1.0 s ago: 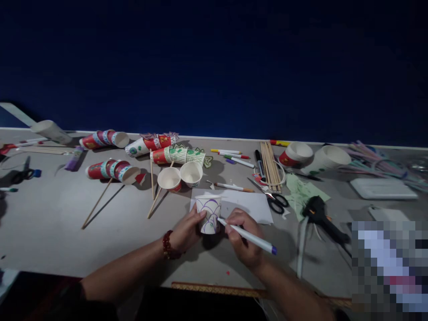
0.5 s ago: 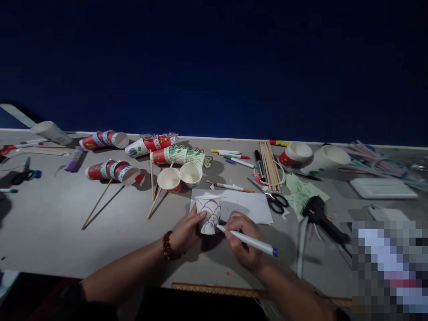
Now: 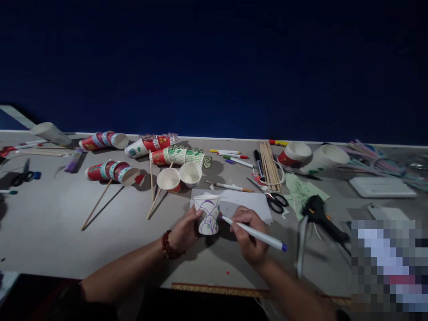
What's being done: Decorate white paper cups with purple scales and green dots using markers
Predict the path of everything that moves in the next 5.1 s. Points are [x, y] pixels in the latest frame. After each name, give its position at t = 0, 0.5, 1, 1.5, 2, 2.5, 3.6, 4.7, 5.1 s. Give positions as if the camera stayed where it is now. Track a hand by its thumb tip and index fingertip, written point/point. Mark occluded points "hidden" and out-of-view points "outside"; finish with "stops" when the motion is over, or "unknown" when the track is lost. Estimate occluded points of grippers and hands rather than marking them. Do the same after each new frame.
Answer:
white marker with purple end: [254, 233] [248, 234] [247, 233] [247, 236] [247, 236] [246, 234] [252, 238] [242, 241] [242, 241]
right hand: [234, 222]/[233, 225] [229, 223]/[227, 225] [229, 223]/[227, 226] [228, 227]/[227, 231] [228, 226]/[226, 228] [227, 224]/[225, 227] [231, 227]/[230, 231] [224, 231]/[222, 236] [224, 232]/[223, 239]

